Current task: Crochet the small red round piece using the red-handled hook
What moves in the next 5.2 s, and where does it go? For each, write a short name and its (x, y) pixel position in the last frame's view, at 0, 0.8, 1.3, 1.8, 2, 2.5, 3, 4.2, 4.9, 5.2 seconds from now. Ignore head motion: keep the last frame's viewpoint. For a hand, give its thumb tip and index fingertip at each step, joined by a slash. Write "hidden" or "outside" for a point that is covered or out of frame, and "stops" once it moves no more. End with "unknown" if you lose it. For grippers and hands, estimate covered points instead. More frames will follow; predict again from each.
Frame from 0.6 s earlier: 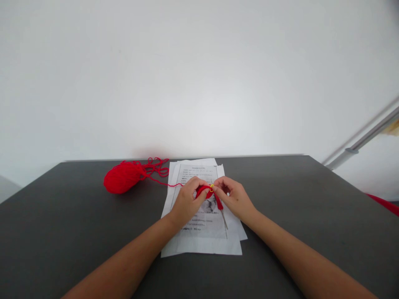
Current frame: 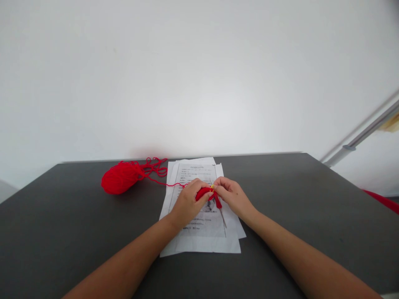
small red round crochet piece: (204, 194) (205, 195) (206, 197) (207, 196) (207, 197) (204, 195) (182, 176) (208, 197) (208, 192) (210, 190)
small yellow stitch marker: (212, 189) (213, 190) (212, 187) (214, 190) (213, 186) (210, 183) (181, 162) (212, 191) stops
left hand: (210, 192)/(211, 193) (210, 193)/(213, 195) (206, 191)/(211, 192) (207, 192)/(212, 193) (206, 192)/(211, 192) (203, 188)/(206, 188) (181, 167)/(180, 166) (208, 193)/(211, 195) stops

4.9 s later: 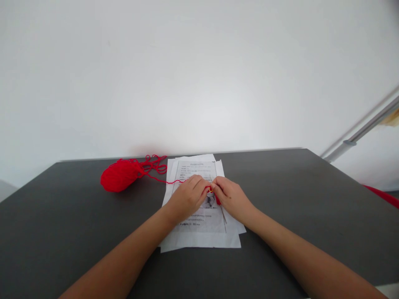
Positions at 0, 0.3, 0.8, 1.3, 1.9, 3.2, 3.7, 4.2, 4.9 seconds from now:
small red round crochet piece: (208, 189) (210, 186) (199, 183) (197, 188) (195, 186) (198, 188) stops
red-handled crochet hook: (218, 200) (218, 200) (218, 200) (216, 194) (216, 176) (232, 185) (232, 188) (231, 190) (226, 199)
left hand: (207, 189)/(209, 191) (208, 188)/(209, 192) (197, 179)/(200, 181) (194, 178)/(195, 180) (193, 174)/(193, 177) (197, 175)/(196, 177) (196, 176)/(197, 173) stops
right hand: (213, 184)/(216, 193) (214, 182)/(217, 191) (218, 178)/(221, 186) (215, 193)/(217, 191) (217, 181)/(214, 173) (215, 181)/(212, 181) (215, 183)/(213, 187) (216, 184)/(211, 183) (215, 191)/(206, 189)

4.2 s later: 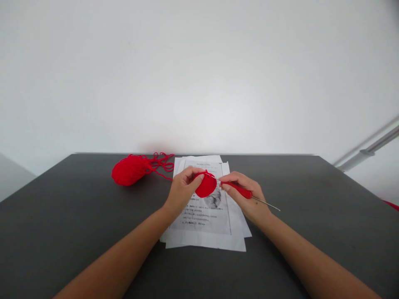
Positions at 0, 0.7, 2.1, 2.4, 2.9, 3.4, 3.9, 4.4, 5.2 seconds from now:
small red round crochet piece: (206, 185) (207, 186) (223, 201) (224, 211) (230, 206) (222, 211) (213, 201) (212, 195) (205, 189)
red-handled crochet hook: (242, 191) (236, 200) (248, 192) (247, 190) (249, 184) (242, 191) (245, 201) (241, 208) (235, 204)
left hand: (204, 175)/(206, 173) (204, 177)/(208, 175) (209, 183)/(213, 186) (203, 182)/(208, 181) (196, 181)/(205, 167) (189, 157)/(208, 166) (198, 173)/(200, 181) (217, 183)/(221, 178) (209, 181)/(214, 173)
right hand: (224, 185)/(220, 184) (223, 191)/(215, 189) (223, 182)/(224, 191) (219, 189)/(225, 197) (223, 184)/(228, 192) (216, 191)/(222, 198) (220, 188)/(220, 193) (220, 192)/(218, 192) (217, 191)/(215, 192)

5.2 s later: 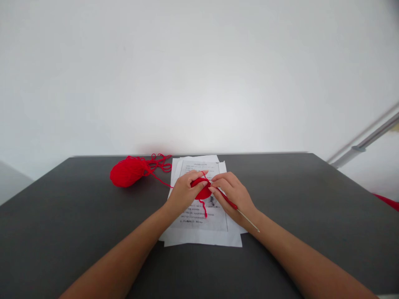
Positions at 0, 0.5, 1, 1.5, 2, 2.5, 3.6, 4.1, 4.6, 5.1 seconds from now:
small red round crochet piece: (201, 189) (197, 187) (195, 189) (195, 190) (196, 191) (200, 195) (188, 198) (198, 196) (202, 196) (200, 198)
red-handled crochet hook: (229, 202) (234, 197) (233, 202) (239, 186) (234, 184) (237, 184) (241, 200) (237, 185) (240, 203) (241, 189)
left hand: (206, 181)/(210, 172) (201, 180)/(206, 175) (201, 183)/(205, 180) (200, 184)/(204, 182) (207, 188)/(207, 184) (209, 187)/(209, 182) (196, 203)/(202, 199) (205, 192)/(201, 188) (210, 191)/(210, 187) (201, 184)/(204, 183)
right hand: (213, 190)/(211, 191) (214, 190)/(210, 189) (213, 194)/(209, 193) (216, 183)/(216, 187) (217, 178)/(217, 183) (218, 178)/(217, 184) (216, 208)/(212, 209) (219, 178)/(217, 184) (217, 196)/(211, 194) (217, 186)/(215, 188)

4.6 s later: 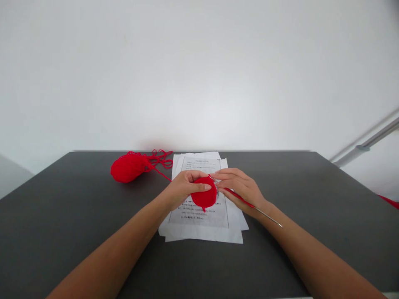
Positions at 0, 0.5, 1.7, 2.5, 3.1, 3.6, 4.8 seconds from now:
small red round crochet piece: (204, 193) (203, 194) (205, 194) (205, 195) (210, 198) (201, 205) (186, 198)
red-handled crochet hook: (243, 200) (244, 186) (243, 191) (235, 200) (231, 213) (238, 207) (244, 209)
left hand: (212, 188)/(212, 183) (203, 180)/(206, 179) (203, 187)/(210, 166) (209, 184)/(208, 166) (215, 184)/(215, 168) (211, 192)/(218, 175) (198, 193)/(211, 180)
right hand: (220, 193)/(213, 191) (220, 183)/(217, 185) (219, 186)/(215, 186) (215, 190)/(213, 192) (214, 191)/(211, 190) (212, 200)/(211, 197) (215, 204)/(210, 204)

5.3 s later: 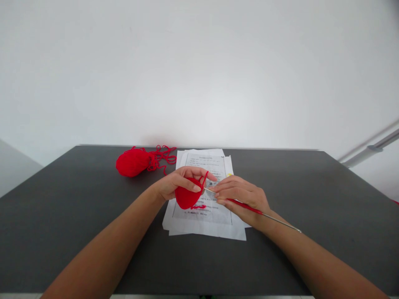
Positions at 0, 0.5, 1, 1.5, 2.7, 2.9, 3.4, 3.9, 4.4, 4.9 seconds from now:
red-handled crochet hook: (247, 208) (248, 211) (246, 208) (248, 198) (249, 194) (250, 209) (251, 208) (251, 207) (251, 197) (250, 197)
left hand: (201, 190)/(213, 180) (198, 190)/(211, 182) (200, 190)/(212, 180) (205, 187)/(209, 179) (202, 185)/(212, 171) (202, 187)/(212, 174) (200, 189)/(212, 179) (198, 189)/(208, 180) (201, 187)/(201, 183) (204, 187)/(201, 183)
right hand: (219, 203)/(214, 203) (218, 207)/(213, 206) (218, 202)/(213, 202) (219, 193)/(217, 195) (220, 189)/(216, 189) (219, 199)/(214, 197) (219, 202)/(214, 201) (220, 201)/(216, 201) (223, 192)/(219, 196) (221, 194)/(218, 195)

